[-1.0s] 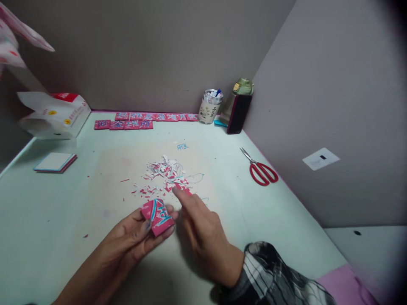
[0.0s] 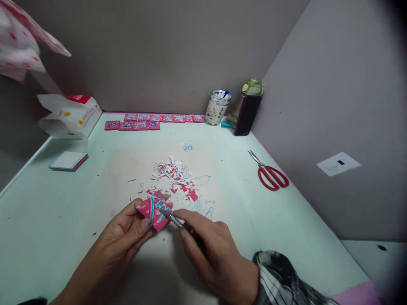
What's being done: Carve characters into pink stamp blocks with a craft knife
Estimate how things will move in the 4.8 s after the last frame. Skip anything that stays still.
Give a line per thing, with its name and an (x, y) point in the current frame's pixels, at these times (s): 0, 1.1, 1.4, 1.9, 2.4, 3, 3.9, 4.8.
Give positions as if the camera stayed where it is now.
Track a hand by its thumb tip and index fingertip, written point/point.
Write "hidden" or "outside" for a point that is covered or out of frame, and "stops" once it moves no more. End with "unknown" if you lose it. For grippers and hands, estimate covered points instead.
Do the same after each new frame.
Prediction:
silver craft knife: (181, 226) (181, 233) (181, 232) (181, 233) (182, 233) (181, 232) (177, 233) (180, 236)
right hand: (184, 234)/(170, 215) (183, 239)/(168, 223) (183, 238)/(168, 223) (184, 239)/(167, 224) (184, 238)/(166, 224) (182, 239)/(168, 223) (178, 238)/(167, 220) (181, 240)/(165, 220)

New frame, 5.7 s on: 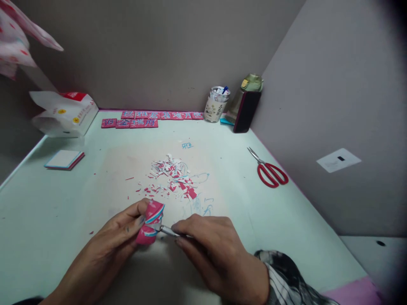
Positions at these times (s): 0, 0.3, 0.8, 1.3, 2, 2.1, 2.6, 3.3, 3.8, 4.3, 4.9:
pink carved stamp block: (151, 222) (153, 224) (169, 243) (157, 225) (151, 223) (151, 223) (152, 224) stops
silver craft knife: (177, 235) (180, 227) (190, 216) (187, 214) (173, 230) (173, 230) (174, 230) (176, 230) stops
left hand: (148, 214)/(154, 210) (152, 214)/(159, 212) (174, 235)/(168, 249) (155, 225)/(155, 214) (151, 216)/(151, 207) (154, 222)/(152, 208) (154, 217)/(155, 208) (158, 220)/(159, 215) (158, 226)/(159, 210) (156, 227)/(154, 207) (154, 226)/(155, 210)
right hand: (179, 242)/(168, 238) (184, 233)/(172, 225) (171, 228)/(182, 235) (190, 218)/(179, 229) (178, 233)/(175, 238) (178, 233)/(175, 239) (180, 233)/(175, 237) (180, 233)/(179, 242) (181, 228)/(177, 234) (180, 233)/(176, 240) (181, 230)/(179, 238)

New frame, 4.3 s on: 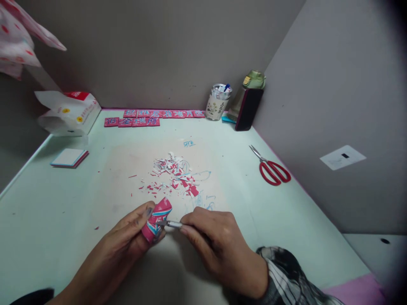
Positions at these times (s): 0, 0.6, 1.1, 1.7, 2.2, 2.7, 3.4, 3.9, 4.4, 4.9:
pink carved stamp block: (156, 220) (157, 219) (158, 221) (159, 221) (158, 220) (168, 224) (163, 225) (174, 212) (180, 217) (177, 215)
silver craft knife: (179, 225) (179, 222) (179, 226) (179, 224) (183, 223) (192, 212) (205, 203) (201, 197) (203, 202) (200, 203)
left hand: (158, 222)/(157, 204) (156, 222)/(158, 206) (157, 224)/(162, 209) (157, 223)/(163, 209) (156, 224)/(163, 209) (168, 217)/(166, 235) (159, 217)/(166, 210) (165, 212)/(170, 218) (174, 229)/(181, 236) (175, 226)/(177, 229)
right hand: (182, 228)/(179, 235) (184, 225)/(181, 233) (182, 229)/(179, 236) (183, 229)/(181, 235) (182, 227)/(180, 230) (172, 230)/(177, 234) (185, 215)/(182, 204) (180, 214)/(185, 221) (187, 199)/(195, 216) (176, 223)/(179, 213)

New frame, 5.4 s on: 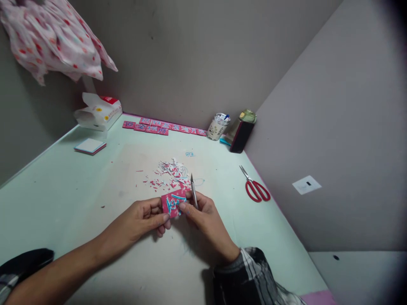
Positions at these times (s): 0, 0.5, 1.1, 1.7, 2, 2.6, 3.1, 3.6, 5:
pink carved stamp block: (174, 204) (174, 229) (176, 230) (176, 231) (176, 231) (177, 234) (177, 235) (178, 235) (173, 237)
silver craft knife: (194, 194) (203, 209) (209, 243) (216, 258) (215, 256) (215, 259) (215, 261) (215, 263) (197, 272)
left hand: (172, 215)/(174, 218) (168, 234)/(156, 235) (171, 236)/(177, 216) (172, 233)/(180, 218) (172, 235)/(180, 218) (171, 236)/(180, 220) (168, 238)/(178, 220) (168, 243)/(178, 219) (165, 248)/(165, 230)
right hand: (178, 202)/(176, 202) (199, 193)/(192, 186) (191, 242)/(182, 239) (187, 240)/(189, 253) (185, 239)/(188, 250) (185, 237)/(189, 251) (186, 238)/(190, 252) (187, 240)/(191, 253) (188, 246)/(179, 251)

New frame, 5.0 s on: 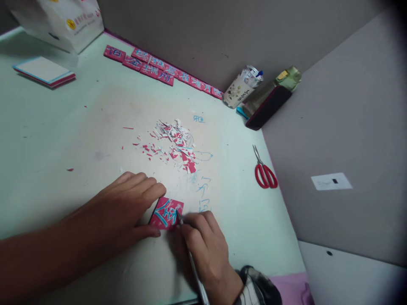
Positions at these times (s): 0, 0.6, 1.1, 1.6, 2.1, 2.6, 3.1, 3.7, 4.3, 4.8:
pink carved stamp block: (167, 214) (169, 218) (169, 219) (171, 218) (171, 218) (170, 217) (171, 218) (175, 222) stops
silver craft knife: (193, 266) (221, 259) (227, 255) (226, 251) (225, 250) (225, 253) (225, 250) (226, 247) (219, 265) (187, 288)
left hand: (156, 223)/(157, 207) (158, 229)/(157, 213) (159, 229)/(156, 214) (161, 229)/(169, 208) (160, 221)/(167, 214) (162, 222)/(164, 214) (162, 222)/(164, 215) (169, 225)/(176, 208) (174, 229)/(173, 211) (177, 230)/(172, 211)
right hand: (185, 233)/(173, 236) (188, 221)/(187, 234) (194, 218)/(195, 237) (193, 215)/(194, 231) (193, 213)/(194, 233) (192, 215)/(193, 232) (193, 215)/(196, 235) (193, 214)/(200, 233) (189, 223)/(192, 240) (182, 238)/(174, 256)

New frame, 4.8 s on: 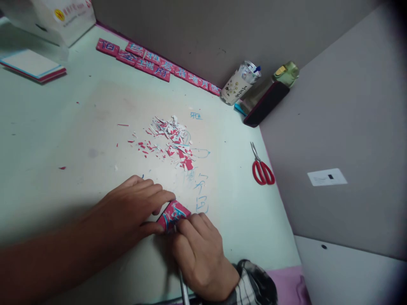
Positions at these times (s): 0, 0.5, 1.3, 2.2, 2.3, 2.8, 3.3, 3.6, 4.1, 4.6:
pink carved stamp block: (173, 216) (173, 216) (172, 216) (172, 220) (175, 213) (166, 213) (162, 212) (164, 212) (167, 219) (169, 203)
silver craft knife: (183, 284) (184, 290) (192, 266) (221, 239) (223, 235) (216, 231) (209, 243) (211, 239) (215, 224) (221, 227)
left hand: (174, 227)/(169, 209) (173, 230)/(170, 208) (169, 226)/(170, 207) (159, 214)/(176, 196) (163, 213)/(171, 191) (163, 203)/(159, 193) (159, 197)/(164, 202) (158, 201)/(161, 197) (156, 207)/(162, 196) (158, 225)/(180, 234)
right hand: (178, 235)/(171, 253) (170, 237)/(170, 253) (183, 228)/(176, 245) (184, 214)/(192, 208) (186, 211)/(196, 204) (177, 215)/(188, 203) (171, 210)/(183, 207) (168, 213)/(183, 205) (175, 216)/(189, 203) (182, 208)/(196, 201)

